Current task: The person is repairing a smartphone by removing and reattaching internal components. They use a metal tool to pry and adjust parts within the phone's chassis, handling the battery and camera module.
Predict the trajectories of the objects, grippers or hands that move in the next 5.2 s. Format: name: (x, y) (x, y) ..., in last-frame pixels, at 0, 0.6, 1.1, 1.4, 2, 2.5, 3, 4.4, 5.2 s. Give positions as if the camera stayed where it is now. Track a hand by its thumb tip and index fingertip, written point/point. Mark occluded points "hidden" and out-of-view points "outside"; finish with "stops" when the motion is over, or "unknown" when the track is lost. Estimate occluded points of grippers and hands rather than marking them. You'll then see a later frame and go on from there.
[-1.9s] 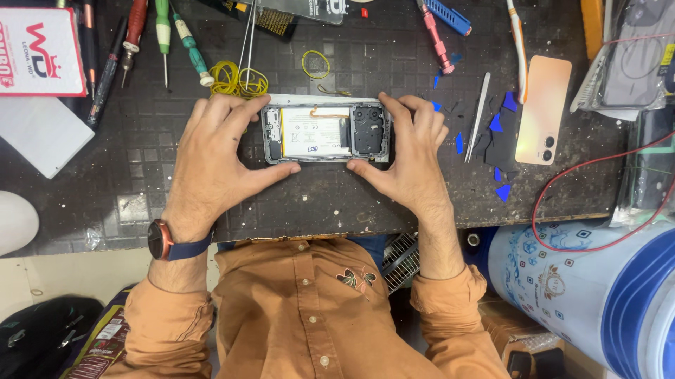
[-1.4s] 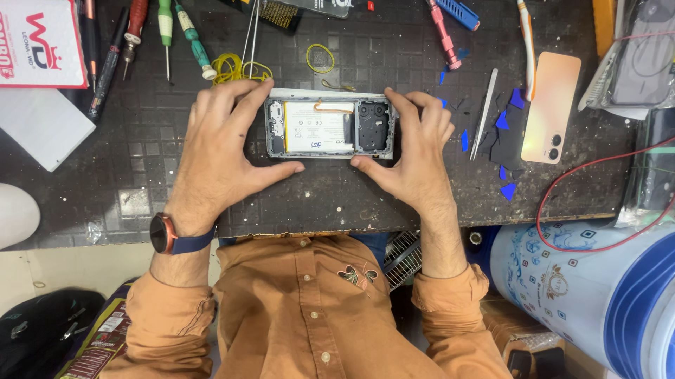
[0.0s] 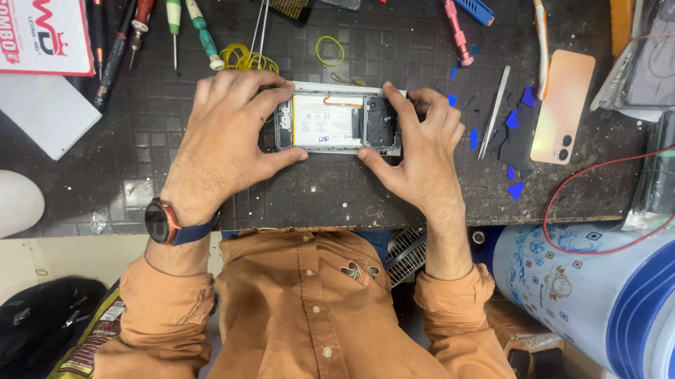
smartphone with its back cover off: (337, 122) (338, 121) (341, 123) (343, 126) (345, 116) (348, 121) (360, 117) (363, 121) (357, 118)
left hand: (303, 158)/(291, 94) (331, 158)/(331, 85) (326, 159)/(329, 83) (326, 162)/(333, 93) (330, 131)/(339, 89) (368, 112)/(352, 103) (366, 102)/(355, 100) (341, 128)/(361, 112) (342, 117)/(340, 91)
right hand: (357, 155)/(389, 90) (356, 155)/(390, 90) (358, 159)/(392, 93) (359, 161)/(398, 99) (403, 105)/(396, 97) (405, 106)/(399, 106) (430, 97)/(405, 94) (385, 130)/(395, 109) (395, 127)/(402, 115)

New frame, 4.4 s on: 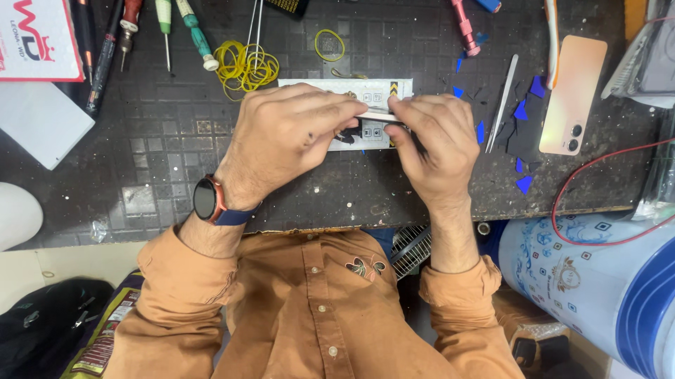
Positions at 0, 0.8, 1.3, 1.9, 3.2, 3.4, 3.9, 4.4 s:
smartphone with its back cover off: (364, 116) (357, 115) (364, 125) (376, 125) (356, 123) (354, 123) (356, 113) (343, 108)
left hand: (341, 125)/(361, 108) (341, 116)/(337, 89) (369, 127)/(363, 109) (376, 148)/(378, 110) (360, 140)/(367, 113) (361, 138)/(368, 116) (329, 120)/(326, 96) (326, 110)/(324, 95)
right hand: (388, 124)/(397, 102) (398, 121)/(406, 108) (372, 114)/(388, 110) (400, 134)/(422, 103) (382, 124)/(393, 111) (380, 123)/(390, 115) (411, 117)/(418, 110) (353, 110)/(362, 103)

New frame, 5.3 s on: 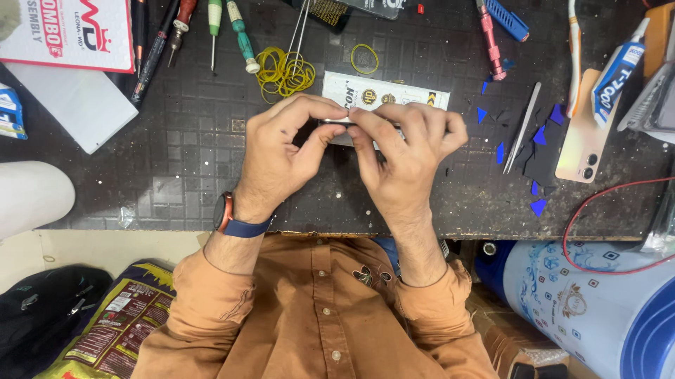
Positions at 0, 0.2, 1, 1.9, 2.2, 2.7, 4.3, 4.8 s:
smartphone with its back cover off: (380, 125) (384, 126) (391, 129) (391, 130) (394, 130) (391, 136) (391, 132) (395, 128)
bunch of yellow rubber bands: (284, 73) (284, 73) (286, 62) outside (291, 59) (331, 103) hidden hidden
left hand: (337, 124)/(338, 111) (341, 125)/(341, 112) (278, 68)/(273, 59) outside (284, 53)/(289, 49) (321, 100)/(324, 93) unknown
right hand: (351, 125)/(358, 117) (354, 125)/(358, 120) (349, 131)/(356, 126) (348, 133)/(355, 128) (345, 132)/(362, 109) (344, 126)/(351, 118) (364, 115)/(384, 88) (369, 116)/(380, 93)

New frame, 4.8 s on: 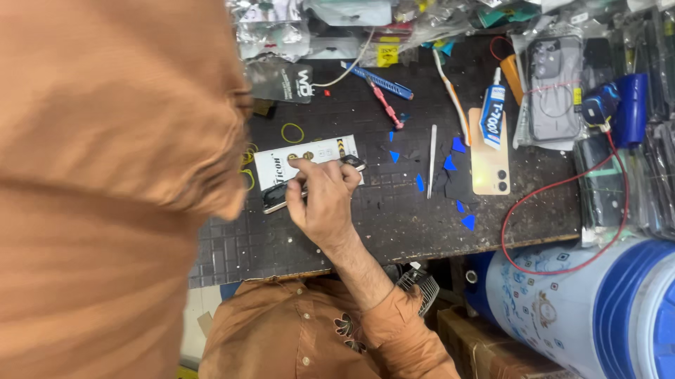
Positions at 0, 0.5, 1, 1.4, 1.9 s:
smartphone with its back cover off: (313, 183) (309, 185) (304, 185) (284, 186) (261, 191)
right hand: (293, 179)/(293, 161) (289, 181)/(288, 162) (280, 179)/(292, 157) (264, 198)/(266, 186) (279, 191)/(278, 188)

